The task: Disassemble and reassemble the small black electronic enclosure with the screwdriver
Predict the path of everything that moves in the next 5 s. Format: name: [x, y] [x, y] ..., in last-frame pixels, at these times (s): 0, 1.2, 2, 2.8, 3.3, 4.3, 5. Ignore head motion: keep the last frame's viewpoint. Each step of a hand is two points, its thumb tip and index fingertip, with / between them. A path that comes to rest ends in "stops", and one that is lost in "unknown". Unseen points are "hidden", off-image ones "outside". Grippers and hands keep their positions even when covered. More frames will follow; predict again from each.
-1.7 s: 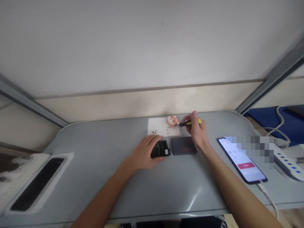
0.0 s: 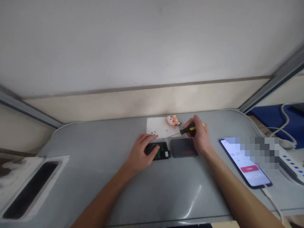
black and yellow screwdriver: [187, 130] [176, 138] [175, 139] [173, 133] [179, 133] [177, 131] [176, 135]
left hand: [157, 146]/[158, 137] [166, 157]/[163, 140] [165, 159]/[166, 144] [165, 159]/[163, 154] [164, 158]/[164, 152] stops
right hand: [196, 114]/[184, 129] [176, 134]/[177, 134] [173, 136]/[175, 135] [166, 129]/[169, 130] [177, 122]/[179, 130] [184, 118]/[177, 129] [175, 125]/[178, 130]

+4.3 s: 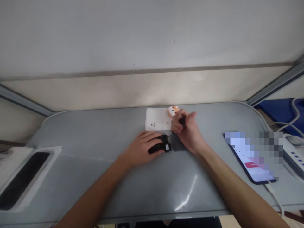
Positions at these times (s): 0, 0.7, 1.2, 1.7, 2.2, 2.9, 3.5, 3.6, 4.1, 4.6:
black and yellow screwdriver: [181, 123] [179, 128] [182, 128] [185, 124] [184, 125] [180, 127] [181, 123] [173, 127] [179, 122] hidden
left hand: [163, 151]/[163, 145] [163, 150]/[163, 144] [165, 150]/[165, 144] [164, 150]/[165, 144] [163, 149]/[164, 144] [163, 150]/[165, 143] [163, 150]/[164, 145] [163, 150]/[164, 144] [163, 150]/[165, 144] [151, 135]/[155, 133]
right hand: [190, 108]/[181, 121] [179, 116]/[181, 122] [177, 121]/[181, 126] [180, 112]/[183, 120] [181, 112]/[182, 119] [178, 117]/[181, 123] [189, 108]/[177, 118] [182, 112]/[176, 119] [180, 109]/[180, 115] unknown

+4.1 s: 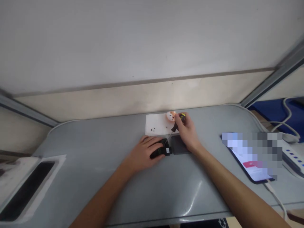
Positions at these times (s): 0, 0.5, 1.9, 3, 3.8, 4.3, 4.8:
black and yellow screwdriver: [177, 125] hidden [176, 123] [174, 124] [174, 124] [168, 129] [166, 130]
left hand: [164, 154]/[165, 148] [151, 139]/[155, 137] [155, 140]/[155, 141] [154, 140]/[154, 141] [155, 141]/[155, 141] [143, 140]/[149, 141] [145, 142]/[152, 143]

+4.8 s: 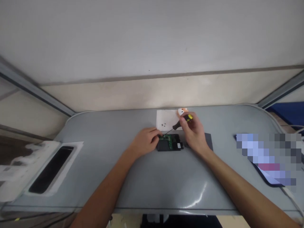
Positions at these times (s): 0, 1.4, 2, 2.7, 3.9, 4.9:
black and yellow screwdriver: [179, 124] [173, 122] [173, 121] [171, 123] [175, 118] [173, 123]
right hand: [180, 119]/[181, 119] [170, 111]/[172, 116] [177, 107]/[168, 111] [169, 110]/[170, 115] [180, 106]/[170, 112] [181, 108]/[176, 115]

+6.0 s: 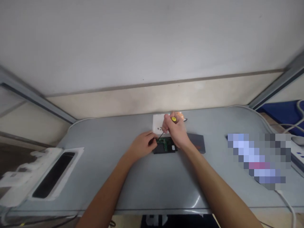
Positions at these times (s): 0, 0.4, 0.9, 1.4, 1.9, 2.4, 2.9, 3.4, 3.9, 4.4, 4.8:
dark grey vented enclosure cover: [195, 143] [195, 143] [195, 143] [195, 143] [194, 144] [194, 144] [192, 138] [175, 146] [172, 146] [171, 143] [171, 142]
black and yellow screwdriver: [169, 125] [165, 127] [169, 126] [191, 119] [200, 145] [200, 138] [202, 137] [182, 147] [186, 130] [188, 121] [180, 126]
left hand: [154, 140]/[158, 141] [154, 140]/[158, 141] [155, 140]/[159, 140] [159, 146]/[161, 138] [161, 156]/[163, 137] [160, 154]/[164, 138] [162, 154]/[165, 138] [164, 157]/[166, 135] [165, 157]/[168, 138] [162, 149]/[164, 140] [160, 141]/[163, 139]
right hand: [167, 114]/[169, 120] [162, 116]/[166, 120] [165, 114]/[170, 120] [181, 122]/[179, 116] [199, 150]/[191, 140] [193, 141]/[189, 135] [195, 144]/[190, 133] [179, 156]/[174, 142] [178, 132]/[175, 130] [198, 114]/[189, 121] [184, 119]/[178, 125]

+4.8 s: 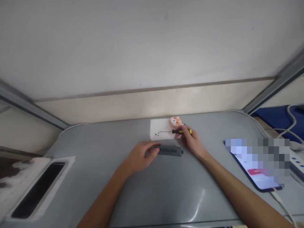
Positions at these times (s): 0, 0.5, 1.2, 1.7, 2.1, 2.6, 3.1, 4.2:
black and yellow screwdriver: [178, 132] [182, 129] [179, 137] [179, 137] [181, 129] [177, 132] [177, 132] [196, 129]
left hand: [158, 149]/[161, 145] [156, 146]/[159, 144] [155, 151]/[157, 146] [155, 151]/[157, 151] [155, 150]/[157, 151] [156, 151]/[157, 152] [156, 150]/[158, 152] [156, 148]/[161, 146]
right hand: [182, 125]/[177, 131] [190, 122]/[181, 128] [185, 126]/[179, 135] [184, 127]/[178, 135] [186, 123]/[180, 129] [181, 125]/[176, 131] [181, 125]/[176, 131] [201, 120]/[199, 127]

